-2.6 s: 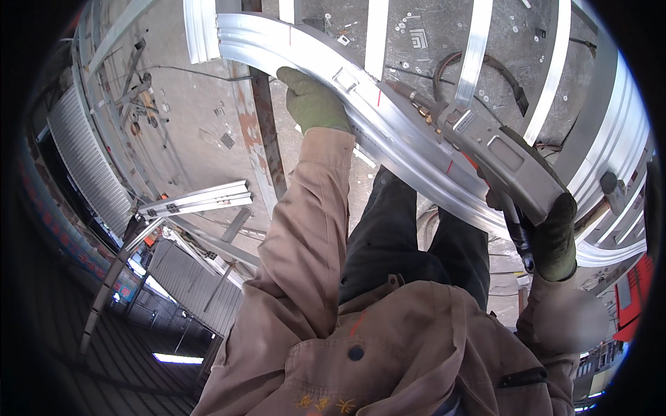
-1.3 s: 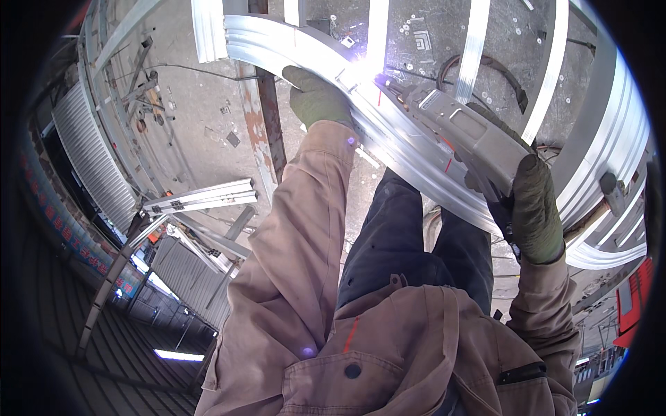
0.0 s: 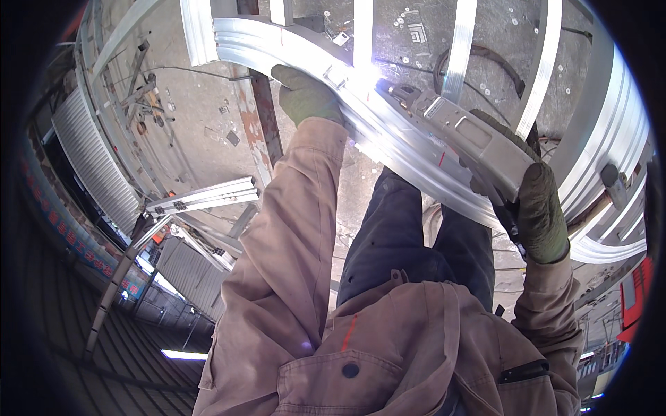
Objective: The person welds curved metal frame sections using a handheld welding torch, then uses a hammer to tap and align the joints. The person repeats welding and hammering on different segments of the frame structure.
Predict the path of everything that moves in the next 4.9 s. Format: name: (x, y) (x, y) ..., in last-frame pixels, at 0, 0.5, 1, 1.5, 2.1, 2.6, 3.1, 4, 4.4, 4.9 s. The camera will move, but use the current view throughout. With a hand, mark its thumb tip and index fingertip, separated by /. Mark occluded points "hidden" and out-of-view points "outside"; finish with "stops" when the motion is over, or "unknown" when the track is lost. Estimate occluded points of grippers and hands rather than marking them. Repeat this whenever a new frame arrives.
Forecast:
handheld welding torch: (477, 141) (474, 141) (479, 150) (490, 150) (534, 165) (578, 182) (536, 181) (609, 238) (608, 233) (596, 223)
left hand: (270, 66)/(307, 67) (270, 64)/(299, 65) (269, 65)/(301, 65) (270, 67)/(295, 66) (270, 65)/(299, 66) (290, 75)/(310, 77) (351, 170)/(351, 161) (393, 210)/(390, 196) (406, 223)/(403, 209) (397, 220)/(393, 207)
right hand: (501, 185)/(502, 143) (511, 164)/(487, 136) (532, 173)/(493, 140) (535, 185)/(514, 166) (588, 242)/(536, 174) (589, 260)/(576, 189) (570, 164)/(558, 149) (611, 259)/(606, 235) (610, 254)/(606, 232) (585, 282)/(595, 278)

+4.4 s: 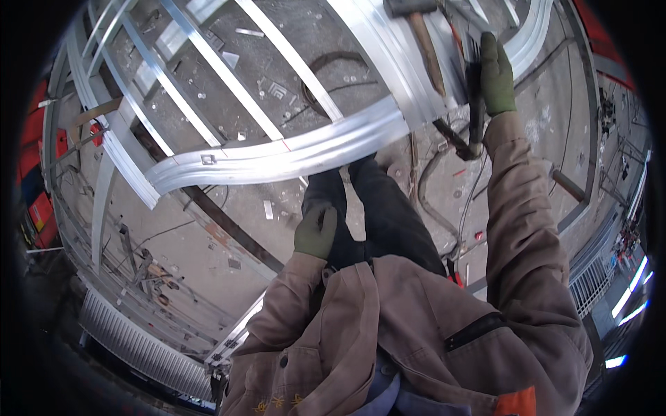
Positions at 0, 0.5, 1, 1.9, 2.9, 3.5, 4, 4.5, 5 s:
handheld welding torch: (470, 31) (449, 30) stops
left hand: (332, 210)/(328, 204) (329, 215)/(325, 210) (308, 214)/(305, 206) (367, 252)/(355, 241) (500, 231)/(487, 221) (514, 237)/(503, 233) (551, 216)/(544, 212) (578, 81)/(567, 73) unknown
right hand: (487, 36)/(478, 36) (506, 81)/(517, 69) (492, 206)/(489, 200) (455, 268)/(452, 265) (517, 245)/(511, 244) (537, 214)/(533, 212) (573, 179)/(570, 176) (585, 102)/(580, 100) (558, 21)/(552, 21)

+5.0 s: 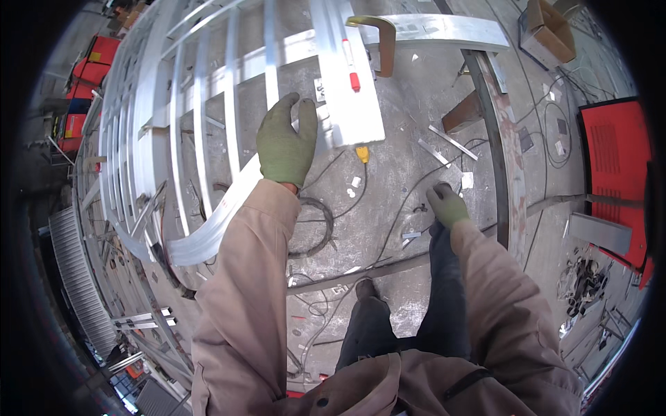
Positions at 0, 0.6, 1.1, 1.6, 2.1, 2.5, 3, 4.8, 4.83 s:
flat metal file: hidden hidden hidden hidden (411, 250) (280, 383) (158, 349) (111, 235) (111, 235)
left hand: (307, 104)/(295, 99) (313, 105)/(315, 122) (336, 101)/(330, 107) (334, 92)/(329, 106) (371, 316)/(358, 309) outside (221, 412)/(223, 410) (116, 254)/(119, 253) (116, 253)/(119, 252)
right hand: (429, 189)/(436, 186) (369, 98)/(375, 98) (367, 108)/(370, 105) (406, 135)/(406, 131) (437, 252)/(440, 243) (301, 398)/(308, 390) (163, 361)/(166, 349) (107, 248)/(114, 241) (108, 247)/(115, 241)

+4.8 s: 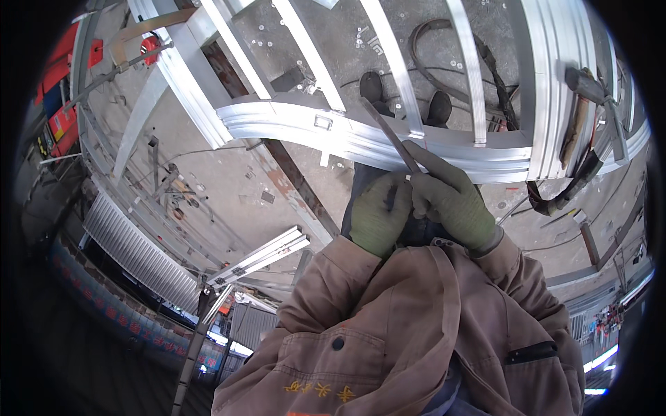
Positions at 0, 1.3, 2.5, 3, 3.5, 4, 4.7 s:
flat metal file: (393, 140) (353, 106) (372, 113) (393, 142) (387, 142) (389, 140) (392, 144)
left hand: (409, 186)/(406, 178) (316, 138)/(317, 140) (322, 141)/(322, 140) (329, 135)/(327, 125) (328, 128)/(322, 123) (397, 162)/(419, 135) (404, 164)/(425, 137)
right hand: (421, 183)/(409, 154) (353, 131)/(359, 121) (375, 147)/(381, 135) (419, 193)/(413, 170) (416, 188)/(407, 162) (429, 169)/(411, 158) (432, 172)/(419, 158)

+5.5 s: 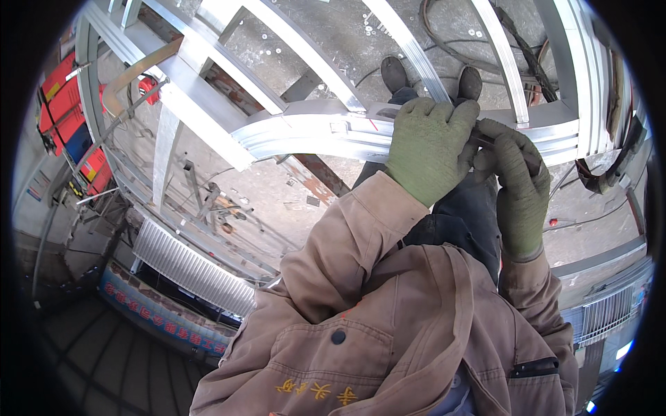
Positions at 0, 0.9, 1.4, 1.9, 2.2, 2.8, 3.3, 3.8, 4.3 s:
flat metal file: (458, 131) (391, 176) (407, 197) (435, 237) (447, 255) (464, 282) (493, 274) (523, 262) (504, 288)
left hand: (462, 142)/(473, 110) (389, 188)/(386, 170) (410, 206)/(401, 214) (389, 190)/(378, 195) (419, 214)/(406, 216) (476, 277)/(466, 277) (497, 272)/(489, 272) (519, 271)/(512, 272) (504, 294)/(500, 295)
right hand: (500, 138)/(483, 123) (505, 197)/(494, 167) (535, 240)/(536, 227) (414, 267)/(413, 262) (439, 271)/(437, 262) (419, 290)/(414, 284) (480, 287)/(477, 280) (537, 276)/(534, 272) (572, 263)/(570, 256)

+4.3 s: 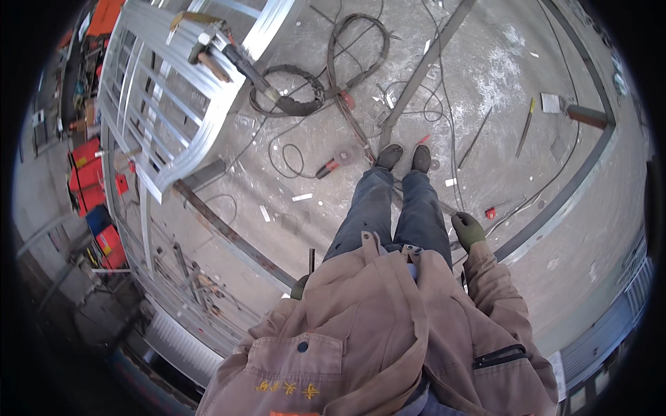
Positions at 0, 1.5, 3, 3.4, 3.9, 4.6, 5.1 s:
flat metal file: (311, 262) hidden (241, 261) (165, 268) (161, 203) (161, 170) (162, 169)
small thin-handled metal hammer: (350, 52) (344, 23) (148, 296) (123, 294) (111, 202) (136, 161) (141, 155)
left hand: (315, 269)/(316, 274) (323, 134)/(322, 132) (243, 255)/(247, 248) (156, 258)/(166, 256) (162, 200)/(165, 200) (164, 166)/(163, 164) (165, 167)/(163, 165)
right hand: (454, 216)/(458, 213) (344, 33)/(350, 28) (277, 245)/(257, 210) (186, 270)/(189, 261) (160, 191)/(167, 182) (164, 182)/(172, 173) (163, 182)/(170, 172)

